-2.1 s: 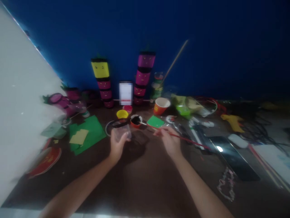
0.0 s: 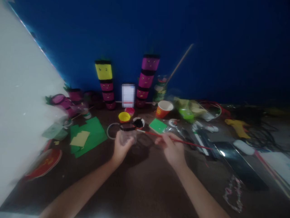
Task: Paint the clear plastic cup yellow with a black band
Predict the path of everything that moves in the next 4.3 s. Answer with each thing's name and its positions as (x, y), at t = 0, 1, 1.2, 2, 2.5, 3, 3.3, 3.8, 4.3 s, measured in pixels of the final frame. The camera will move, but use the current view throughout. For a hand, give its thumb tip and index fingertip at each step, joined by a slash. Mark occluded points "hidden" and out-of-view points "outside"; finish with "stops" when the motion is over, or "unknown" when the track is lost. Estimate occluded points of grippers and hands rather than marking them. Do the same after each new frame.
red paintbrush: (172, 139) (173, 139) (173, 143) (174, 142) (177, 141) (171, 146) (172, 147) (177, 148) (184, 156)
right hand: (163, 133)/(162, 137) (164, 133)/(164, 136) (161, 138)/(161, 137) (162, 136)/(161, 137) (165, 135)/(165, 136) (157, 139)/(153, 140) (158, 139)/(154, 140) (161, 139)/(156, 140) (168, 142)/(163, 140)

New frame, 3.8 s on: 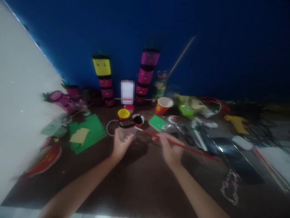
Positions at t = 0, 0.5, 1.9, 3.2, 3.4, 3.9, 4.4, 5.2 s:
clear plastic cup with black rim: (127, 130) (127, 131) (125, 131) (125, 131) (124, 131) (124, 130) (133, 135) (130, 133)
red paintbrush: (176, 144) (184, 151) (150, 175) (149, 175) (143, 174) (176, 170) (195, 154) (184, 154)
left hand: (133, 134)/(127, 130) (135, 137)/(125, 126) (136, 137)/(126, 127) (136, 136)/(126, 127) (136, 136)/(126, 127) (134, 135)/(124, 126) (138, 143)/(127, 129) (136, 140)/(125, 127)
right hand: (160, 135)/(156, 136) (168, 138)/(163, 136) (144, 166)/(143, 168) (143, 168)/(142, 173) (140, 169)/(141, 176) (162, 159)/(158, 153) (174, 143)/(171, 142) (165, 142)/(160, 141)

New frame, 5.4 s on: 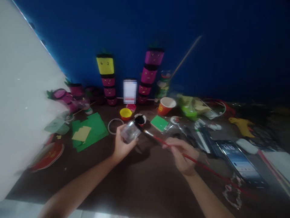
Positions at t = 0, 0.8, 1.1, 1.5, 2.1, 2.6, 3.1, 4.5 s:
clear plastic cup with black rim: (130, 132) (131, 132) (132, 133) (132, 133) (135, 133) (135, 132) (126, 127) (139, 141)
red paintbrush: (193, 160) (195, 162) (187, 161) (191, 164) (203, 155) (202, 156) (181, 143) (135, 120)
left hand: (137, 139)/(126, 126) (137, 139)/(126, 125) (138, 141)/(127, 126) (137, 140)/(127, 125) (132, 138)/(133, 129) (138, 141)/(128, 127) (134, 134)/(126, 123) (138, 151)/(131, 133)
right hand: (170, 145)/(166, 144) (175, 146)/(170, 144) (168, 146)/(163, 143) (171, 148)/(166, 146) (183, 141)/(177, 139) (185, 140)/(182, 137) (170, 132)/(164, 127) (146, 114)/(147, 118)

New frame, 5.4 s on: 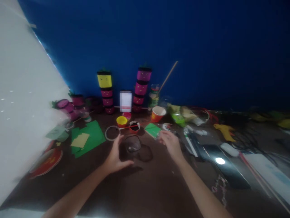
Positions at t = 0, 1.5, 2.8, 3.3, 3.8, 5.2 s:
clear plastic cup with black rim: (133, 145) (133, 145) (118, 139) (114, 138) (116, 136) (120, 137)
red paintbrush: (129, 127) (129, 127) hidden (150, 136) (160, 139) (156, 135)
left hand: (131, 161)/(119, 135) (133, 157)/(121, 132) (110, 137)/(124, 139) (108, 136)/(119, 138) (116, 142)/(122, 135) (120, 143)/(125, 138)
right hand: (160, 132)/(160, 132) (155, 117)/(151, 112) unknown

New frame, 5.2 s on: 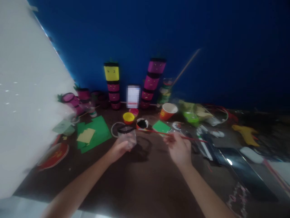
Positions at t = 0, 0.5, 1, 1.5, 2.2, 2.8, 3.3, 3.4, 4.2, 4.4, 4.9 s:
clear plastic cup with black rim: (127, 136) (129, 140) (129, 139) (124, 138) (129, 137) (131, 139) stops
red paintbrush: (170, 136) (162, 136) (161, 134) (166, 131) (226, 120) (185, 97) (182, 95) (183, 95) (182, 95) (184, 94) (194, 99)
left hand: (128, 141)/(132, 136) (128, 145)/(136, 139) (126, 144)/(134, 139) (119, 138)/(133, 138) (134, 147)/(126, 131) (136, 149)/(128, 133) (137, 150)/(129, 133) stops
right hand: (173, 132)/(169, 135) (169, 130)/(166, 136) (170, 129)/(169, 134) (176, 126)/(175, 132) (218, 113)/(214, 116) (179, 97)/(180, 102) (176, 95)/(176, 100) (176, 95)/(177, 100) (176, 95)/(177, 99) (175, 94)/(178, 98) (189, 99)/(187, 102)

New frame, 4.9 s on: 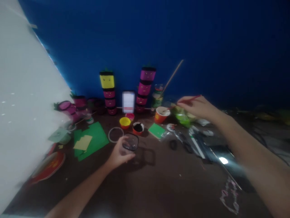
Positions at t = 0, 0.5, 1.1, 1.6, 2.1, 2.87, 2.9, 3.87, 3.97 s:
red paintbrush: (182, 103) (180, 109) (177, 103) (182, 108) (177, 108) (177, 104) (177, 104) (182, 115) (183, 117)
right hand: (179, 103)/(177, 105) (175, 110)/(173, 113) (172, 103)/(172, 106) (177, 110)/(174, 111) (171, 109)/(172, 113) (171, 104)/(173, 110) (171, 105)/(173, 111) unknown

